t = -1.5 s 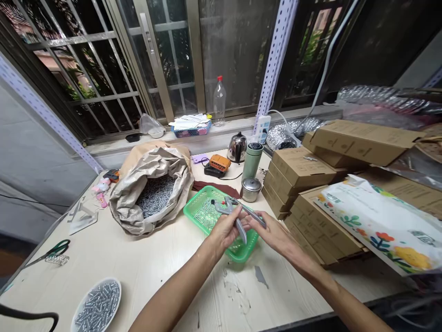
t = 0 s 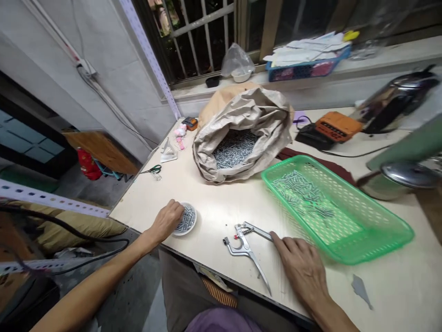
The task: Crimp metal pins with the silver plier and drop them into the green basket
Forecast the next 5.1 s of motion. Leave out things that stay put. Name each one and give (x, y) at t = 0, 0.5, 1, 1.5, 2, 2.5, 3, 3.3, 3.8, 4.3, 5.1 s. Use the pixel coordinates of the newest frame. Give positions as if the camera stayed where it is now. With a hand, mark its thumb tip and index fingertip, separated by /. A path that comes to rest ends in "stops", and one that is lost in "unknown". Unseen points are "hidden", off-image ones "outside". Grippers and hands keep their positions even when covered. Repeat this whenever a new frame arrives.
silver plier: (247, 243) (248, 245) (248, 248) (248, 250) (248, 250) (248, 250) (244, 251) (244, 252) (244, 254) (233, 267) (254, 250)
green plastic basket: (330, 207) (330, 207) (330, 207) (342, 210) (309, 208) (300, 208) stops
small metal pin: hidden (230, 240) (233, 243) (233, 248) (233, 248) (231, 247) (231, 250) (229, 252) (229, 254) hidden hidden
left hand: (183, 211)/(183, 216) (232, 238)/(231, 240) (232, 242)/(230, 246) (230, 247)/(228, 250) (230, 247)/(229, 249) (229, 246)/(227, 250) (228, 250)/(225, 256) (226, 253)/(225, 258) (228, 251)/(224, 253) (254, 300)/(244, 240) (287, 274)/(279, 236)
right hand: (285, 245)/(272, 233) (265, 266)/(260, 269) (275, 273)/(260, 268) (286, 228)/(281, 210) (301, 232)/(285, 219) (270, 256)/(267, 232) (252, 267)/(261, 246) (251, 264)/(260, 239) (253, 262)/(261, 236) (245, 283)/(246, 248) (265, 262)/(263, 239)

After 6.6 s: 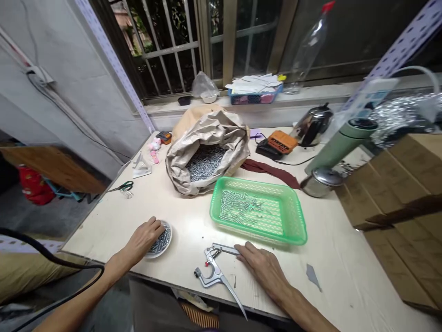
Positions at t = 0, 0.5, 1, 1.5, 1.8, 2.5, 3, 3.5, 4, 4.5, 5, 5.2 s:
silver plier: (217, 267) (215, 265) (215, 264) (214, 265) (213, 265) (207, 269) (209, 264) (207, 259) (206, 258) (207, 258) (204, 260) (206, 263)
small metal pin: hidden hidden (201, 263) (200, 266) (199, 266) (194, 270) (196, 265) (192, 254) (192, 256) (193, 260) (191, 264) (192, 264)
left hand: (156, 230)/(161, 235) (163, 234)/(170, 232) (200, 261)/(201, 264) (198, 267)/(196, 273) (197, 267)/(194, 273) (194, 270)/(188, 272) (191, 265)/(192, 265) (192, 257)/(190, 259) (194, 257)/(192, 259) (192, 263)/(190, 265) (189, 266)/(188, 269) (189, 266)/(188, 269)
right hand: (241, 252)/(237, 251) (245, 248)/(234, 241) (240, 245)/(230, 238) (239, 244)/(230, 239) (233, 247)/(228, 241) (233, 250)/(226, 246) (230, 244)/(225, 241) (231, 241)/(223, 239) (228, 238)/(221, 235) (228, 238)/(220, 235) (208, 264)/(219, 232) (208, 276)/(219, 234)

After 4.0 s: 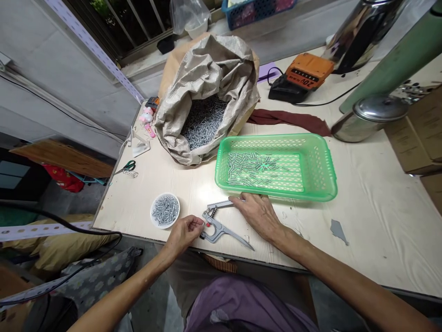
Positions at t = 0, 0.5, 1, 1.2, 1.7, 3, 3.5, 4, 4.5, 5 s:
silver plier: (219, 224) (219, 225) (217, 227) (219, 229) (218, 229) (294, 154) (292, 162) (253, 201) (226, 228) (225, 229)
left hand: (206, 225)/(205, 227) (205, 230)/(204, 232) (203, 232)/(202, 234) (203, 232)/(203, 235) (204, 232)/(202, 235) (338, 160)/(322, 149) (321, 160)/(333, 180) (167, 196)/(172, 197) (168, 197)/(171, 198) (167, 199)/(169, 201)
right hand: (240, 203)/(232, 201) (239, 203)/(231, 202) (221, 230)/(229, 199) (222, 240)/(230, 200) (228, 234)/(230, 205) (313, 178)/(310, 163) (365, 172)/(348, 164) unknown

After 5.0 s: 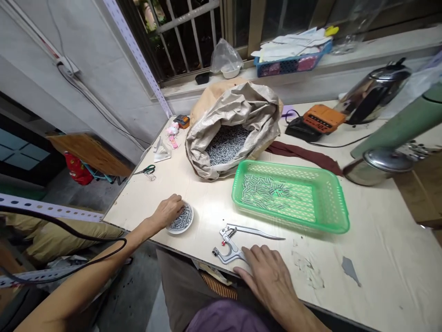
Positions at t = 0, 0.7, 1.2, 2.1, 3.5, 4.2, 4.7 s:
silver plier: (234, 246) (230, 239) (231, 238) (231, 244) (231, 244) (231, 249) (231, 252)
small metal pin: hidden (214, 244) (217, 242) (219, 249) (216, 251) stops
left hand: (181, 206)/(182, 209) (215, 245)/(214, 245) (217, 244)/(214, 247) (220, 250)/(216, 253) (212, 252)/(210, 257) (211, 255)/(211, 259) (215, 255)/(211, 259)
right hand: (243, 257)/(243, 249) (247, 248)/(238, 241) (252, 232)/(235, 218) (267, 214)/(264, 217) (254, 223)/(246, 217) (254, 233)/(246, 224) (241, 259)/(251, 230)

